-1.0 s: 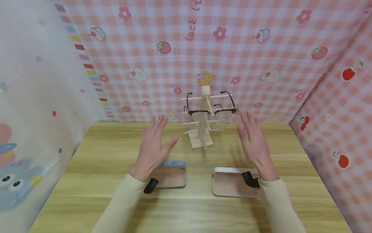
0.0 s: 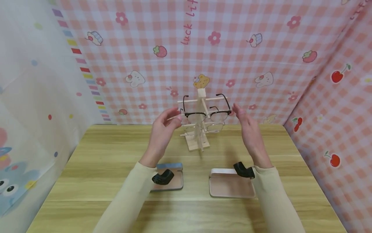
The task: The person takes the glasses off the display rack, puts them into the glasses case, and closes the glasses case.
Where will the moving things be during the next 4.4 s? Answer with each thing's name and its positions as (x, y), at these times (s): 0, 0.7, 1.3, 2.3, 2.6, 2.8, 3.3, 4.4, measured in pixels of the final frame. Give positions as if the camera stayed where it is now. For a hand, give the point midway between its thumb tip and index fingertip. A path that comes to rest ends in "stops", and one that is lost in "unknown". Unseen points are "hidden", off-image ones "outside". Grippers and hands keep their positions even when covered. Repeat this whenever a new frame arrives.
black-framed glasses: (208, 115) (208, 115) (209, 115) (208, 118) (207, 121) (206, 123) (204, 128) (199, 139)
left hand: (179, 112) (183, 110) (185, 109) (182, 112) (180, 114) (179, 114) (177, 118) (173, 132)
right hand: (234, 107) (228, 106) (227, 105) (228, 106) (226, 109) (226, 112) (225, 117) (221, 130)

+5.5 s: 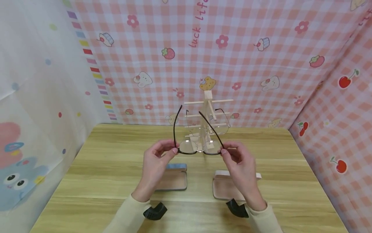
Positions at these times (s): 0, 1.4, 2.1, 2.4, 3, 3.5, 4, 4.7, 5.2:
black-framed glasses: (200, 151) (197, 152) (195, 151) (195, 152) (191, 154) (188, 156) (186, 158) (177, 162) (172, 173)
left hand: (177, 145) (174, 147) (174, 148) (173, 149) (171, 154) (169, 156) (167, 159) (158, 163) (155, 171)
right hand: (220, 147) (215, 151) (213, 151) (212, 151) (208, 152) (206, 153) (203, 156) (195, 161) (191, 169)

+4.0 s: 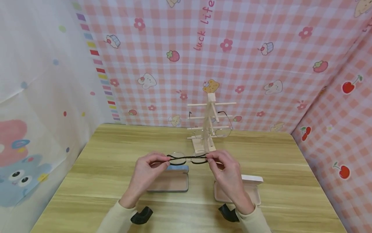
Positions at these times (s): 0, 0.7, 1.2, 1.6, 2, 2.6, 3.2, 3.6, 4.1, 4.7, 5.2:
black-framed glasses: (188, 159) (179, 163) (175, 174) (172, 180) (169, 180) stops
left hand: (170, 160) (161, 164) (157, 172) (154, 178) (153, 176) (152, 175) (152, 176) (152, 176) (150, 176) (139, 168) (145, 163)
right hand: (206, 157) (197, 163) (193, 170) (188, 175) (186, 175) (184, 175) (184, 176) (184, 175) (186, 175) (191, 167) (187, 164)

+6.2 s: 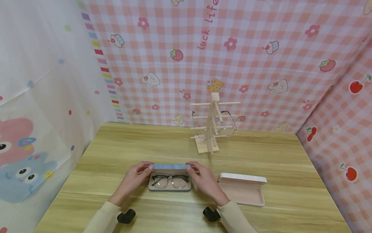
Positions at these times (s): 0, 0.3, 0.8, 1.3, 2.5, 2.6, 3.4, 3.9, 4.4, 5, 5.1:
left hand: (154, 163) (155, 163) (154, 166) (154, 171) (154, 179) (154, 179) (155, 165) (164, 147) (175, 137) (185, 128) (186, 127)
right hand: (186, 163) (185, 163) (185, 166) (184, 171) (185, 180) (185, 180) (200, 176) (225, 155) (239, 138) (240, 125) (240, 124)

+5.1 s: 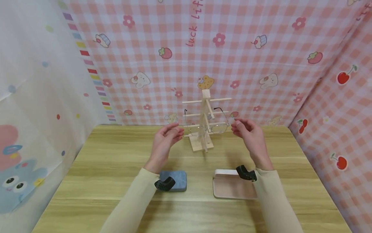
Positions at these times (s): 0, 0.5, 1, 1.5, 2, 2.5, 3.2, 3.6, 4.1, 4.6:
thin gold wire-framed glasses: (208, 126) (208, 126) (208, 126) (208, 127) (208, 127) (209, 133) (206, 142) (204, 149) (201, 155) (198, 158)
left hand: (179, 126) (183, 124) (186, 124) (187, 124) (186, 124) (186, 126) (183, 136) (181, 141) (179, 145) (176, 151)
right hand: (232, 120) (229, 116) (228, 117) (225, 118) (225, 118) (226, 120) (224, 130) (222, 137) (220, 146) (217, 152)

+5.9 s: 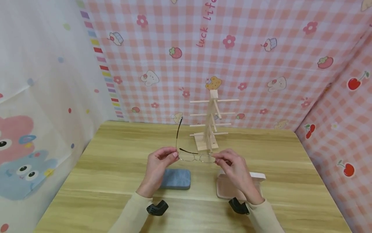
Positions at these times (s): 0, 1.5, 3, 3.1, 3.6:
thin gold wire-framed glasses: (197, 159) (197, 158) (201, 160) (201, 160) (207, 163)
left hand: (176, 151) (179, 155) (184, 157) (185, 157) (189, 160)
right hand: (213, 156) (213, 156) (218, 158) (218, 159) (224, 160)

